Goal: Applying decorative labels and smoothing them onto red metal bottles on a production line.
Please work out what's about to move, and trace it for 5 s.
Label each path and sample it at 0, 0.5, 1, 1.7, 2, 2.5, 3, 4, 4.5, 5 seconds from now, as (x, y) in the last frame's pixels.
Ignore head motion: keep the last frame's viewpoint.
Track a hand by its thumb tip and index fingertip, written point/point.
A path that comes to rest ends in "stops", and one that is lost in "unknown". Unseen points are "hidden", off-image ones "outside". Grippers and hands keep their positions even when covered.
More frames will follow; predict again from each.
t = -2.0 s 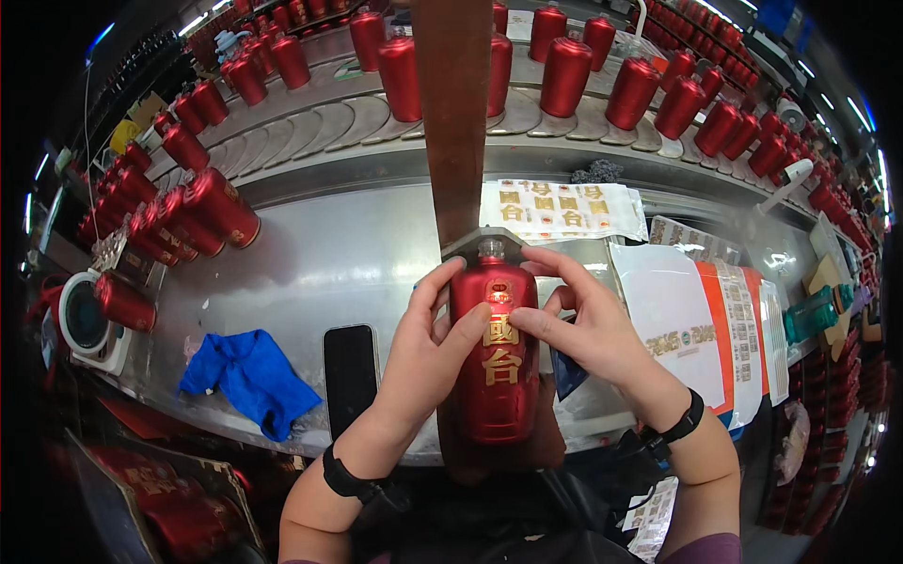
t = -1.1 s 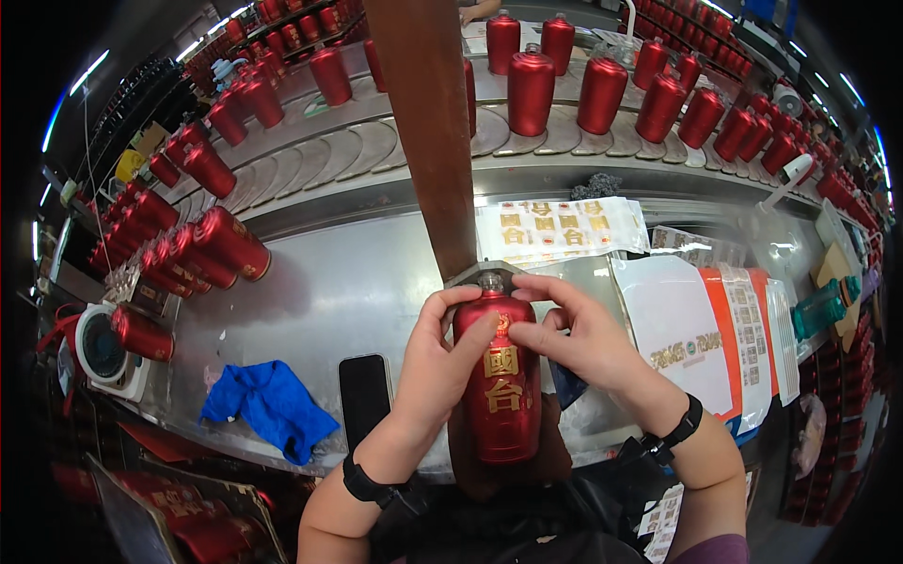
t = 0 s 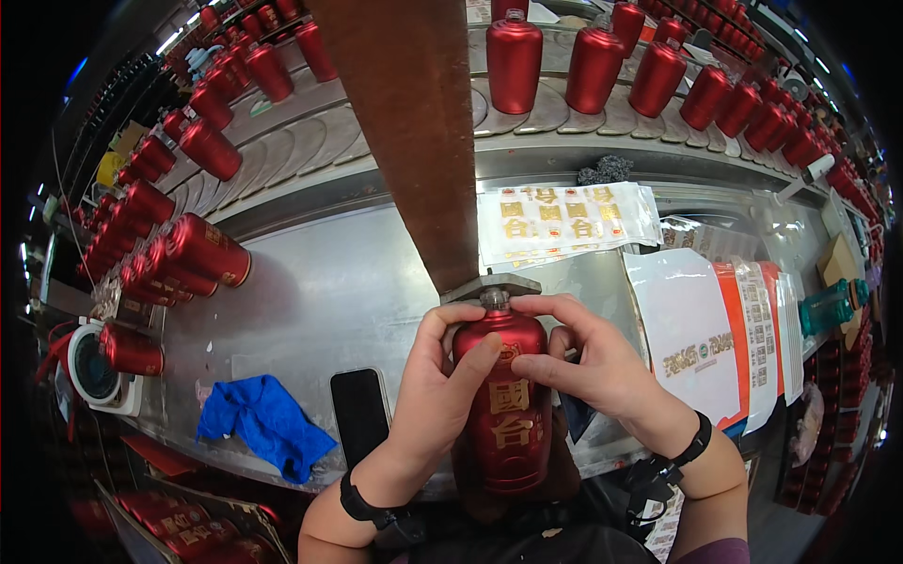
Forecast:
red bottle with gold characters: (505, 398) (497, 410) (495, 415) (482, 443) (483, 452) (495, 452) (500, 447) (485, 450) (477, 453) (477, 453)
dark blue scraper card: (576, 412) (578, 411) (552, 274) (581, 357) (571, 438) (573, 481) (576, 488) (544, 499) (536, 502) (537, 498)
left hand: (495, 342)/(480, 311) (480, 352)/(464, 314) (496, 383)/(470, 325) (470, 430)/(442, 356) (477, 461)/(443, 383) (518, 481)/(452, 385) (504, 470)/(463, 391) (493, 480)/(453, 396) (485, 475)/(451, 402) (476, 476)/(446, 401)
right hand: (515, 371)/(516, 312) (521, 370)/(516, 318) (536, 289)/(534, 268) (571, 364)/(579, 335) (578, 429)/(578, 396) (544, 442)/(539, 411) (537, 464)/(538, 401) (503, 477)/(506, 406) (491, 479)/(498, 410) (496, 473)/(500, 407)

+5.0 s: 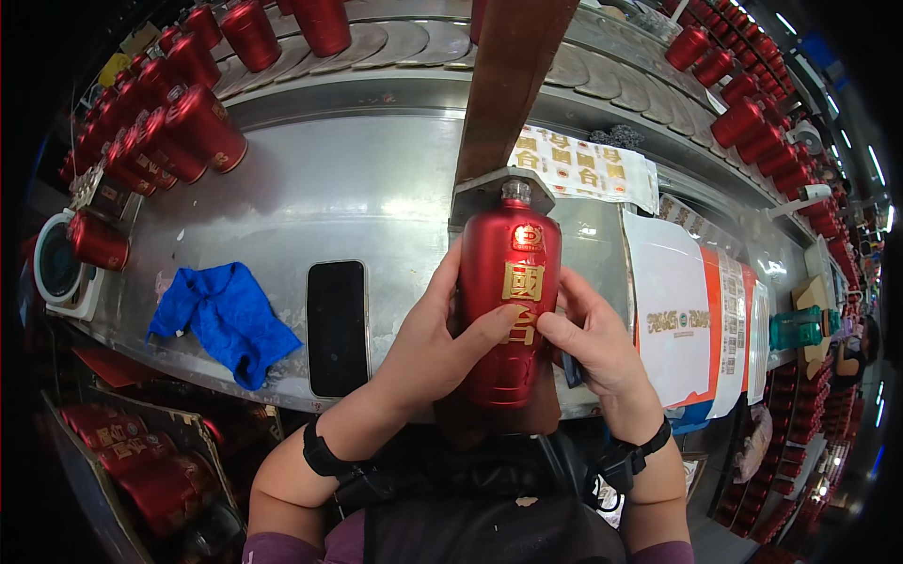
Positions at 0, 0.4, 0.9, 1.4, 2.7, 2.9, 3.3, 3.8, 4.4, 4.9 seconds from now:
red bottle with gold characters: (509, 299) (507, 300) (502, 298) (489, 298) (542, 280) (536, 277) (498, 283) (474, 280) (483, 273) (487, 266)
dark blue scraper card: (571, 368) (569, 368) (565, 368) (569, 268) (622, 262) (568, 368) (555, 231) (421, 395) (447, 372) (459, 375)
left hand: (518, 313)/(480, 235) (495, 301)/(465, 235) (503, 322)/(469, 236) (497, 356)/(438, 238) (542, 391)/(498, 245) (537, 396)/(486, 248) (499, 400)/(449, 252) (471, 387)/(426, 254) (479, 393)/(438, 254) (485, 385)/(439, 245)
right hand: (535, 320)/(532, 259) (531, 324)/(529, 260) (526, 327)/(527, 261) (560, 266)/(561, 218) (608, 311)/(600, 276) (581, 361)/(557, 349) (561, 253)/(538, 217) (466, 392)/(430, 368) (501, 345)/(458, 329) (500, 386)/(462, 383)

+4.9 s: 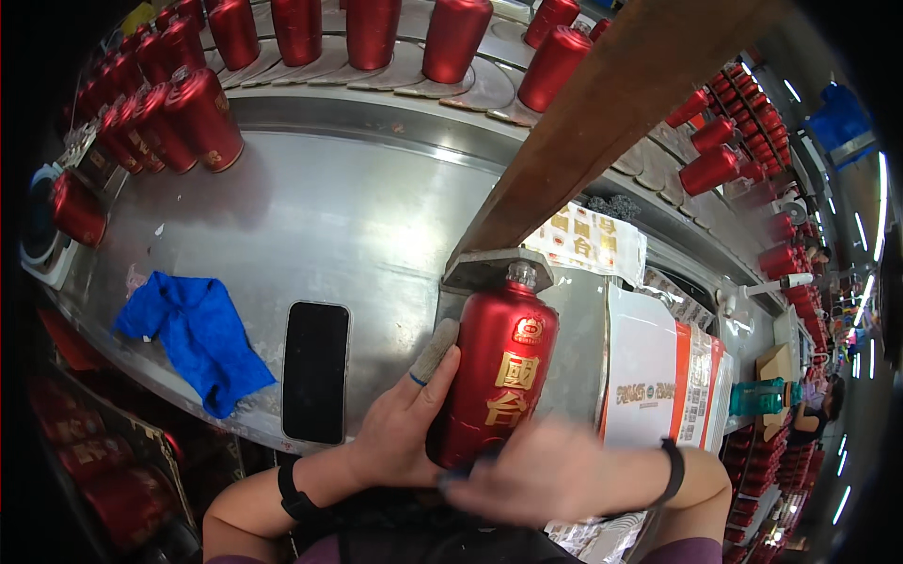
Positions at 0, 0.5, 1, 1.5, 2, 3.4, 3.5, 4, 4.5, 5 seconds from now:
red bottle with gold characters: (499, 369) (492, 380) (502, 391) (493, 382) stops
dark blue scraper card: (463, 477) (573, 385) (454, 536) (569, 409) (699, 356) (692, 331) (693, 321) (733, 425) outside (569, 512)
gold dragon label strip with green seal: (646, 392) (646, 392) (646, 392) (646, 392) (646, 392) (658, 334) (664, 318) (693, 371) (544, 544) (489, 446)
left hand: (480, 478)/(454, 345) (478, 492)/(449, 366) (476, 505)/(453, 393) (472, 500)/(446, 381) (511, 496)/(492, 377) (523, 492)/(503, 372) (520, 496)/(504, 377) (606, 537)/(648, 483) outside (468, 486)/(461, 480)
right hand: (501, 488)/(467, 487) (544, 438)/(520, 433) (491, 548)/(465, 550) (555, 421)/(542, 399) (701, 350)/(709, 328) (677, 313)/(679, 315) (680, 305)/(684, 307) (732, 397)/(739, 388) outside (562, 482)/(573, 478)

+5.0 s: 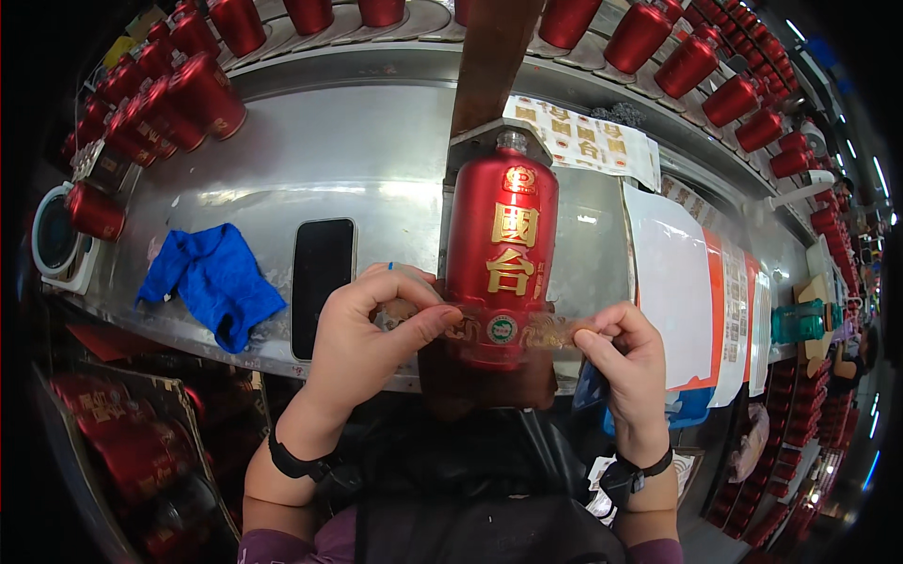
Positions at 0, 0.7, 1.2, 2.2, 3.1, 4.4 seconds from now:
red bottle with gold characters: (502, 254) (502, 254) (502, 254) (514, 243) stops
dark blue scraper card: (593, 382) (583, 375) (576, 371) (610, 363) (615, 365) (630, 334)
gold dragon label strip with green seal: (501, 330) (504, 327) (500, 325) (510, 315) stops
left hand: (453, 324)/(443, 317) (452, 312)/(446, 309) (446, 309)/(444, 304) (566, 309)/(513, 211) (554, 321)/(515, 225) (568, 323)/(529, 227)
right hand: (577, 338)/(590, 332) (571, 329)/(579, 326) (565, 325)/(571, 322) (583, 316)/(587, 249) (587, 338)/(594, 251) (598, 335)/(605, 248)

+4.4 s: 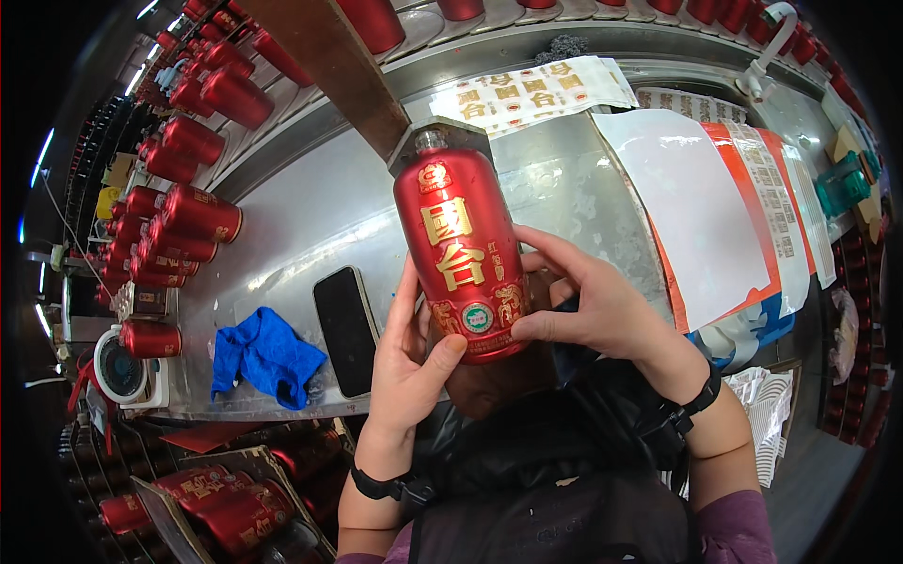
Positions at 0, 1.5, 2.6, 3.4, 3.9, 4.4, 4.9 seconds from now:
red bottle with gold characters: (461, 248) (471, 231) (478, 236) (426, 266) (417, 261) (447, 245) (428, 264)
dark blue scraper card: (567, 313) (554, 256) (615, 199) (524, 259) (549, 255) (585, 254) (443, 389)
gold dragon label strip with green seal: (477, 317) (471, 304) (490, 305) (446, 335) (446, 320) (476, 306) (460, 318)
left hand: (466, 334)/(421, 254) (516, 332)/(407, 228) (512, 340)/(443, 236) (455, 359)/(382, 265) (446, 338)/(377, 254) (463, 308)/(412, 237) (480, 348)/(364, 256)
right hand: (515, 332)/(512, 233) (552, 270)/(539, 211) (599, 232)/(590, 199) (516, 302)/(479, 274) (555, 271)/(542, 236) (585, 270)/(577, 233) (493, 392)/(442, 365)

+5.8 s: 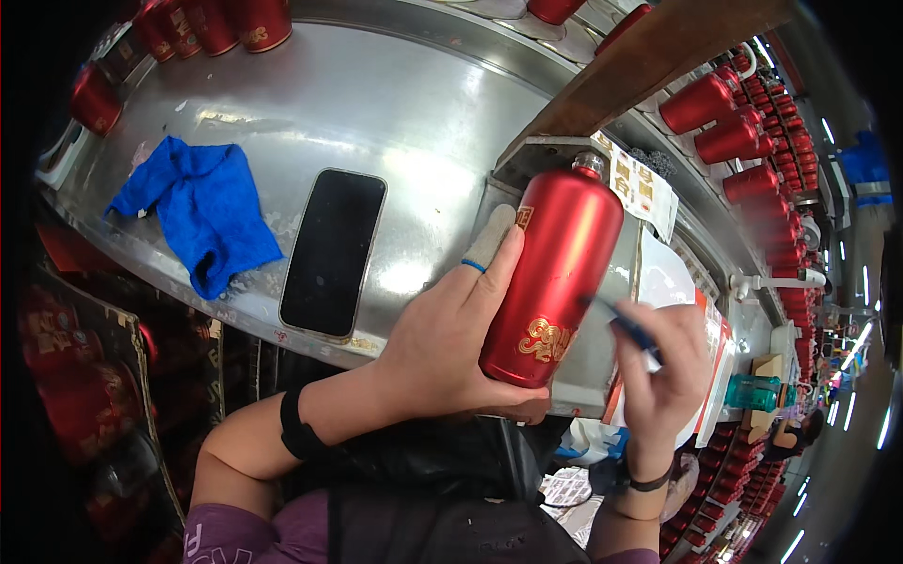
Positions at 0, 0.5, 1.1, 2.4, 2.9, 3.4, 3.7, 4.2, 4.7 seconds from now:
red bottle with gold characters: (553, 275) (537, 271) (555, 263) (564, 267) (568, 270) (566, 272) (563, 273) (561, 279) (593, 274)
dark blue scraper card: (632, 333) (509, 376) (548, 368) (562, 376) (597, 357) (572, 383) (585, 365) (534, 422) (626, 352)
gold dragon label strip with green seal: (546, 340) (529, 335) (538, 321) (548, 332) (545, 331) (548, 336) (534, 332) (543, 340) (578, 336)
left hand: (537, 394)/(509, 227) (517, 386)/(497, 231) (519, 383)/(508, 227) (504, 365)/(519, 226) (510, 362)/(527, 232) (510, 369)/(522, 234) (509, 370)/(520, 233) (516, 374)/(525, 231) (543, 367)/(567, 230)
right hand: (604, 359)/(607, 318) (543, 397)/(521, 356) (573, 392)/(561, 356) (590, 389)/(586, 353) (593, 388)/(592, 361) (604, 384)/(602, 353) (587, 391)/(585, 358) (550, 434)/(547, 408) (618, 350)/(628, 339)

